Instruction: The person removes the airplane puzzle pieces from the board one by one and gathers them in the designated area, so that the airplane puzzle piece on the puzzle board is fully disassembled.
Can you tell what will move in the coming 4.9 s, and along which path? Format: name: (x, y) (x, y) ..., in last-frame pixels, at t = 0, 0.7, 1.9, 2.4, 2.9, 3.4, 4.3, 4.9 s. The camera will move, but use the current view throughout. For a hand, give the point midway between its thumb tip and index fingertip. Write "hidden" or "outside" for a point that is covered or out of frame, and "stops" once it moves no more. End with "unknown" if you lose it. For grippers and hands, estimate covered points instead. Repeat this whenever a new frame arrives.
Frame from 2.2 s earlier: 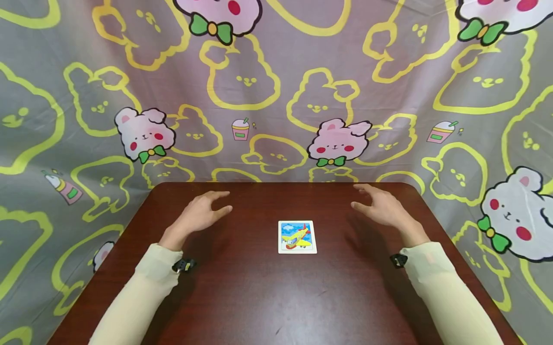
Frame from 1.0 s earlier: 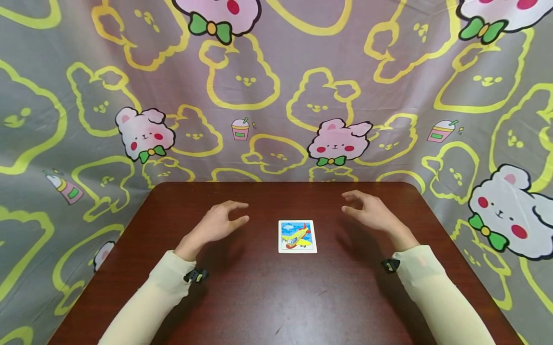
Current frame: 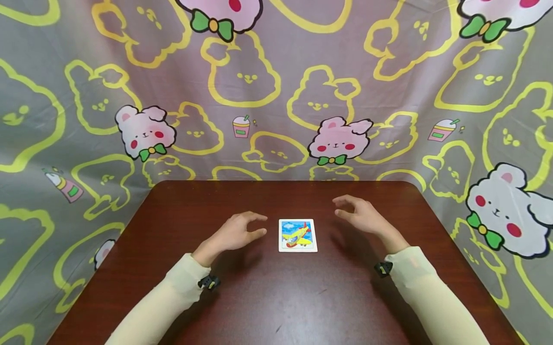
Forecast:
left hand: (266, 226) (277, 234) (288, 245) (290, 248) (292, 251) stops
right hand: (334, 208) (324, 211) (307, 217) (299, 218) (294, 220) (291, 221) stops

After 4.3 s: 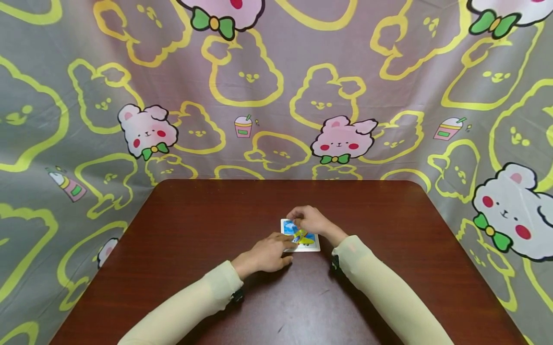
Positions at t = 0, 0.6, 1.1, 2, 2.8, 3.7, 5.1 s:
blue puzzle piece with white cloud: (289, 226) (289, 225) (289, 225) (289, 224) (295, 223) (312, 221) (323, 225)
right hand: (291, 221) (290, 220) (289, 220) (289, 222) (296, 220) (313, 219) (325, 221)

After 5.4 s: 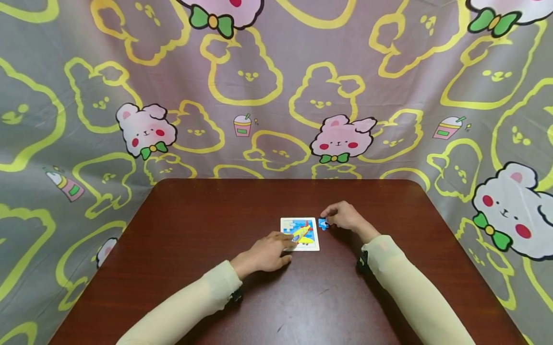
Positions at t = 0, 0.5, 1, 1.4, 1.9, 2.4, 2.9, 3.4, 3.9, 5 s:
right hand: (325, 220) (318, 215) (311, 214) (306, 217) (302, 218) stops

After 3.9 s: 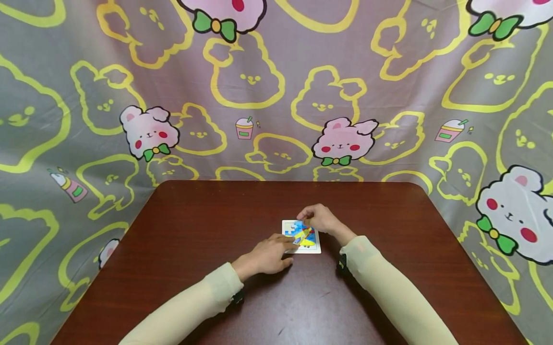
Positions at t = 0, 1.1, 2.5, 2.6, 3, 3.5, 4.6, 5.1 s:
blue sky puzzle piece: (299, 225) (299, 225) (312, 222) (314, 222) (322, 223) (333, 223) (342, 225) (341, 225)
right hand: (301, 223) (299, 222) (313, 219) (315, 219) (324, 220) (335, 219) (343, 220) (342, 219)

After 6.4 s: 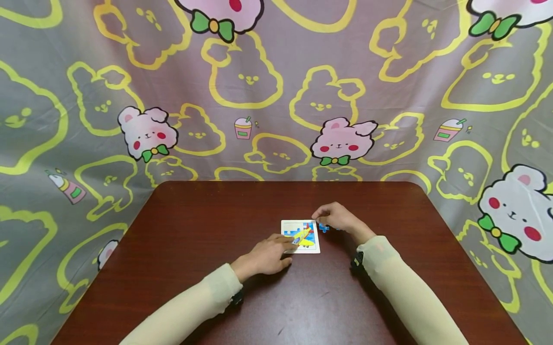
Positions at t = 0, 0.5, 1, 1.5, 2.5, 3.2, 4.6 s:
right hand: (315, 221) (309, 223) (305, 224) stops

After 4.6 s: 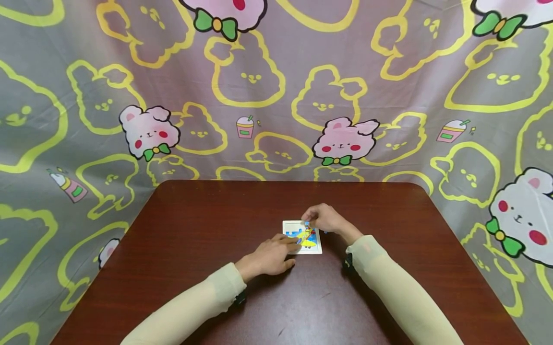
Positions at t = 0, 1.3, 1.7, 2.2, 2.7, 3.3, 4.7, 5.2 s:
puzzle piece with red airplane tail: (308, 225) (308, 225) (309, 225) (311, 224) (318, 222) (331, 221) (357, 224) (358, 225)
right hand: (306, 224) (306, 225) (309, 223) (311, 220) (318, 217) (331, 216) (356, 218) (357, 219)

